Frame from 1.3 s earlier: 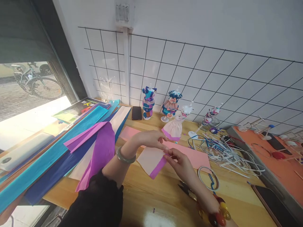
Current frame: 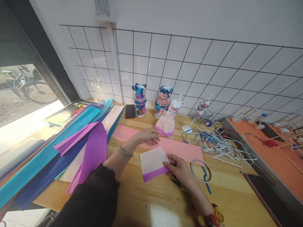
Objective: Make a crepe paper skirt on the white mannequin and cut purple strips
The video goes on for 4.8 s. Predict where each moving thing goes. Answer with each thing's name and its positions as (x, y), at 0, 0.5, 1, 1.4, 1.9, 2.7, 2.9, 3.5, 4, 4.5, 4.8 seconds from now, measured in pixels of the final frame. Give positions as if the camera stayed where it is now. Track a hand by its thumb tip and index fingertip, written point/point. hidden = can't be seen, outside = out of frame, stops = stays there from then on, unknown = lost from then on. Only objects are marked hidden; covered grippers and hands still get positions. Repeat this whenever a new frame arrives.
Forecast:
white mannequin with cream and purple skirt: (168, 120) (168, 120) (167, 121) (171, 119) (172, 119) (174, 118) (172, 119) (171, 121) stops
left hand: (161, 136)/(161, 137) (157, 130)/(157, 129) (158, 131)/(156, 128) (156, 125)/(155, 123) (159, 128)/(159, 123) (155, 126)/(153, 123) (152, 126)/(150, 123) (153, 127)/(151, 124) (154, 129)/(154, 127) stops
right hand: (163, 162)/(161, 160) (176, 130)/(179, 124) (168, 110)/(171, 111) (178, 106)/(180, 111) (178, 107)/(183, 110) (179, 107)/(185, 112) (175, 109)/(182, 112) (171, 112)/(175, 113) (172, 111)/(175, 112) (172, 112)/(175, 115) (172, 113)/(174, 113)

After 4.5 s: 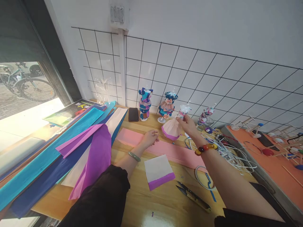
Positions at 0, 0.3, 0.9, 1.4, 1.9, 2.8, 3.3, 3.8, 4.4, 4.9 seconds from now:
cream crepe paper square with purple border: (159, 172) (159, 172) (159, 172) (156, 173) (172, 168) (169, 164) (170, 166) stops
left hand: (159, 135)/(159, 133) (159, 135)/(159, 133) (159, 133)/(159, 137) (158, 131)/(159, 138) (159, 132)/(160, 139) (177, 162)/(171, 161) (179, 159)/(175, 158) (179, 158)/(176, 154) (175, 154)/(175, 148) (173, 152)/(173, 148)
right hand: (177, 118)/(180, 121) (178, 119)/(179, 118) (181, 154)/(186, 161) (166, 164)/(164, 159) (183, 164)/(184, 169) (180, 157)/(176, 157) (181, 158)/(176, 157) (180, 159)/(178, 156) (180, 159)/(179, 154) (182, 158)/(179, 160)

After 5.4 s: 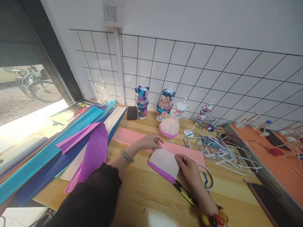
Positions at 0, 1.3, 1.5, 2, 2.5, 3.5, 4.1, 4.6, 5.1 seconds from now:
cream crepe paper square with purple border: (164, 164) (159, 170) stops
thin roll of white tape: (204, 177) (195, 152) (202, 164) (209, 171) (238, 194) hidden (182, 173) (174, 161) (166, 172)
left hand: (161, 149)/(163, 145) (157, 144)/(156, 144) (157, 143)/(156, 144) (157, 142)/(155, 143) (157, 141)/(156, 142) (157, 142)/(155, 142) (183, 167)/(185, 167) (177, 153)/(172, 158) (170, 164)/(167, 167)
right hand: (175, 157)/(173, 159) (183, 143)/(183, 142) (186, 128)/(186, 129) (224, 144)/(221, 148) (251, 187)/(245, 187) unknown

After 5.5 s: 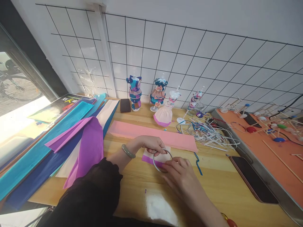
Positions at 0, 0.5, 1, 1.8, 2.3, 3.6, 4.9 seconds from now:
cream crepe paper square with purple border: (155, 158) (155, 158) (155, 158) (158, 157) (155, 161) (155, 173) (161, 173)
thin roll of white tape: (163, 160) (189, 157) (221, 165) (223, 168) stops
left hand: (168, 155)/(160, 156) (165, 139)/(166, 132) (150, 134)/(150, 131) (152, 145)/(151, 143) (157, 151)/(160, 146) (154, 134)/(155, 128) (157, 148)/(156, 134)
right hand: (164, 173)/(161, 167) (187, 167)/(186, 169) (208, 172)/(204, 168) (174, 172)/(170, 169) (165, 173)/(162, 173) (157, 180)/(154, 166) (175, 148)/(167, 146)

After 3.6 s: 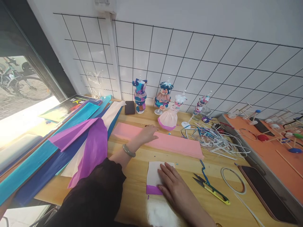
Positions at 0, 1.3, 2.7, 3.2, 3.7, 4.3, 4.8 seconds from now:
left hand: (158, 138)/(159, 131) (161, 152)/(160, 138) (157, 146)/(153, 145) (156, 145)/(152, 146) (154, 143)/(152, 145) (155, 144)/(150, 145) (154, 142)/(148, 143)
right hand: (160, 186)/(158, 171) (180, 153)/(171, 150) (177, 152)/(175, 152) (187, 151)/(186, 153) (192, 151)/(189, 150) (193, 150)/(190, 149) (196, 150)/(192, 147)

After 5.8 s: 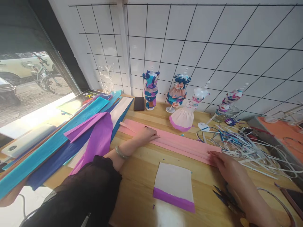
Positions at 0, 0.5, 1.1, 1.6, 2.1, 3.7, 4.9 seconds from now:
long pink crepe paper strip: (167, 140) (168, 141) (168, 142) (169, 143) (168, 143) (163, 147) hidden
purple crepe paper sheet: (99, 132) (99, 132) (99, 132) (99, 132) (99, 132) (130, 101) (166, 142)
left hand: (160, 138)/(154, 138) (160, 137)/(154, 138) (160, 139)/(155, 138) (160, 138)/(154, 138) (160, 138)/(154, 138) (141, 111)/(148, 111) (134, 132)/(137, 123)
right hand: (215, 159)/(209, 154) (214, 158)/(209, 155) (213, 159)/(209, 157) (212, 159)/(208, 159) (212, 158)/(209, 162) (203, 156)/(200, 149) (212, 154)/(217, 146)

